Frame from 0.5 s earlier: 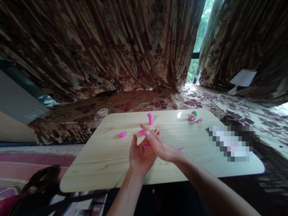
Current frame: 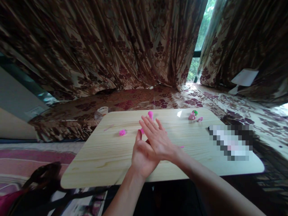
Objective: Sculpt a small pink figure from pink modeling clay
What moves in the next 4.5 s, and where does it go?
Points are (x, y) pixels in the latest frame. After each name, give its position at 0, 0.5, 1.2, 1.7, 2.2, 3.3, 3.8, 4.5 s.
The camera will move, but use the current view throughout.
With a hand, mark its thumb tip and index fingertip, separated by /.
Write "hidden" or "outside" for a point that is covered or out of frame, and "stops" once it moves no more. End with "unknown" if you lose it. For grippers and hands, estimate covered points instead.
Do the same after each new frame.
thin pink clay strand: hidden hidden (151, 129) (151, 106) (151, 109) (153, 111) hidden hidden
right hand: (135, 152)/(136, 128) (134, 153)/(135, 129) (157, 131)/(153, 129) (158, 108)/(156, 109) (154, 110)/(153, 110) (155, 113)/(154, 113) stops

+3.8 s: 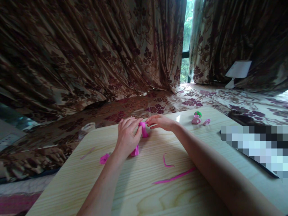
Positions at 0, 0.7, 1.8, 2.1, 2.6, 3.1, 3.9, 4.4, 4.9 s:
right hand: (148, 123)/(147, 124) (150, 122)/(148, 124) (149, 124)/(147, 125) (147, 129)/(144, 128) (149, 124)/(146, 123) (145, 121)/(145, 123) stops

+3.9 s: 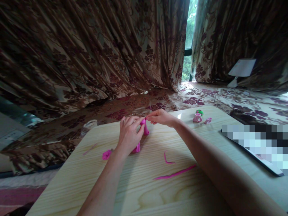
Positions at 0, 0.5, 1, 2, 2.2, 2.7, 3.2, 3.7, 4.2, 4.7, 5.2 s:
thin curved pink clay strand: (166, 161) (166, 161) (166, 161) (166, 161) (166, 161) (166, 161) (166, 161) (166, 161) (166, 159) (164, 148) (163, 146)
left hand: (143, 125)/(146, 120) (144, 125)/(145, 119) (144, 125)/(146, 119) (144, 125)/(147, 118) (144, 125)/(147, 118) (144, 125)/(146, 119) (144, 125)/(146, 118) (136, 121)/(139, 116) (149, 140)/(154, 132) (151, 139)/(153, 136) (162, 147)/(165, 141)
right hand: (147, 119)/(145, 120) (146, 120)/(145, 121) (148, 120)/(145, 121) (148, 120)/(146, 122) (149, 119)/(147, 122) (151, 120)/(149, 121) (150, 123)/(148, 123) (172, 139)/(166, 139) (170, 154)/(167, 155) (168, 150)/(161, 148) (165, 144)/(159, 141)

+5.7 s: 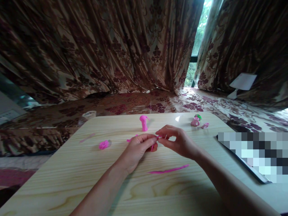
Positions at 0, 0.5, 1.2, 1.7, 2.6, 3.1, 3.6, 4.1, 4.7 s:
thin curved pink clay strand: (155, 141) (157, 139) (157, 140) (167, 129) (156, 133) (155, 135) (148, 117) (141, 101) (139, 103)
left hand: (157, 138)/(158, 144) (156, 139)/(157, 145) (158, 139)/(158, 146) (158, 146)/(157, 149) (154, 133)/(156, 137) (154, 132)/(156, 135) (136, 108)/(135, 108) (139, 99)/(139, 99) (138, 99)/(137, 99)
right hand: (162, 139)/(157, 136) (163, 140)/(157, 136) (161, 141)/(158, 142) (168, 126)/(164, 128) (159, 139)/(155, 133) (159, 140)/(155, 130) (165, 131)/(161, 126) (146, 101)/(142, 99) (141, 104)/(141, 107)

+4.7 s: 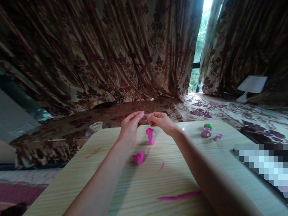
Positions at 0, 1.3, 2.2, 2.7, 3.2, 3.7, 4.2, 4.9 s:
thin curved pink clay strand: (146, 116) (148, 119) (153, 129) (153, 129) hidden hidden hidden hidden
left hand: (144, 113)/(143, 112) (144, 116)/(145, 117) (149, 125)/(149, 127) (151, 125)/(150, 128) (151, 128)/(150, 128) (149, 124)/(149, 127) (150, 138)/(153, 137) (144, 137)/(146, 135)
right hand: (148, 117)/(148, 120) (154, 122)/(151, 122) (154, 125)/(151, 126) (154, 126)/(151, 127) (156, 125)/(151, 126) (158, 120)/(154, 121) (152, 143)/(154, 144) (148, 140)/(153, 143)

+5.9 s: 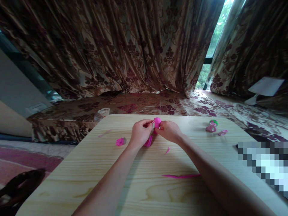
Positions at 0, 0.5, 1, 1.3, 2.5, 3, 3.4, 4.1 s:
pink clay figure: (157, 124) (158, 124) (157, 125) (157, 124) (163, 124) stops
short pink clay piece: (168, 150) (168, 150) (168, 150) (168, 150) (170, 138) (170, 135) (171, 135) (170, 131)
left hand: (152, 124)/(153, 122) (148, 122)/(150, 122) (148, 124)/(151, 123) (148, 123)/(151, 123) (174, 140)/(175, 135) (172, 138)/(173, 135) (172, 138)/(173, 136) (164, 127)/(178, 128)
right hand: (157, 128)/(160, 130) (156, 127)/(161, 129) (155, 129)/(160, 129) (156, 129)/(160, 129) (177, 139)/(174, 140) (179, 138)/(175, 136) (179, 137)/(176, 138) (180, 133)/(176, 132)

